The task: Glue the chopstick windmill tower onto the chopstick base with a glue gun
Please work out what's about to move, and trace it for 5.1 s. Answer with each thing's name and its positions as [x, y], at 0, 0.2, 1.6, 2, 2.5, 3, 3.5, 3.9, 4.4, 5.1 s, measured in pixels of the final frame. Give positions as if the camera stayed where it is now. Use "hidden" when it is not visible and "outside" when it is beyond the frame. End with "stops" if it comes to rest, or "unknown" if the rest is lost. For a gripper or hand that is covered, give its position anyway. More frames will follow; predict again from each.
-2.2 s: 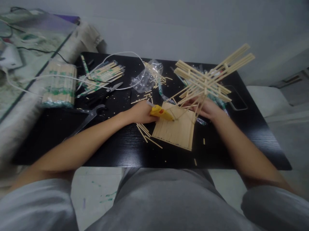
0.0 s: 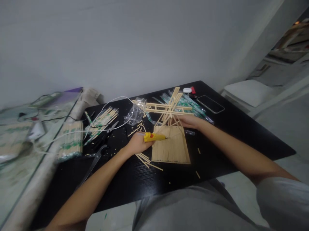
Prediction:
chopstick windmill tower: [170, 113] [169, 113] [169, 113] [169, 113] [169, 112] [169, 112] [171, 112] [173, 111] [177, 110] [178, 110]

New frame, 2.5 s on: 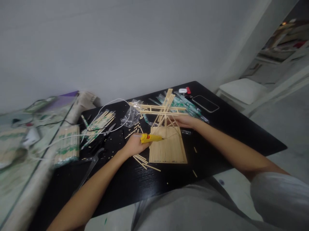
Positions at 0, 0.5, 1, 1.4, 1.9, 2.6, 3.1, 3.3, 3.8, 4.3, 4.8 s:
chopstick windmill tower: [165, 113] [165, 113] [167, 113] [169, 112] [173, 111] [174, 110] stops

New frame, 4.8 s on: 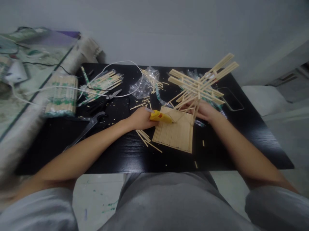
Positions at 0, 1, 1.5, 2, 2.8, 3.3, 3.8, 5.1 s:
chopstick windmill tower: [196, 92] [198, 92] [198, 92] [199, 92] [198, 92] [197, 92] [197, 92] [191, 95]

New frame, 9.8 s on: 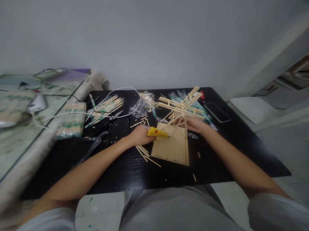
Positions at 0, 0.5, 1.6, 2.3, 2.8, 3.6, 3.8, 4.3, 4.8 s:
chopstick windmill tower: [183, 112] [184, 111] [185, 111] [181, 112] [178, 113] stops

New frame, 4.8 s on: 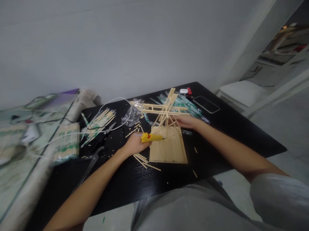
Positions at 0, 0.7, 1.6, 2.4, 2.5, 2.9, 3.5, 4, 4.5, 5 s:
chopstick windmill tower: [167, 113] [168, 112] [172, 111] [170, 112] [170, 111] [169, 112] [171, 111] [173, 110] stops

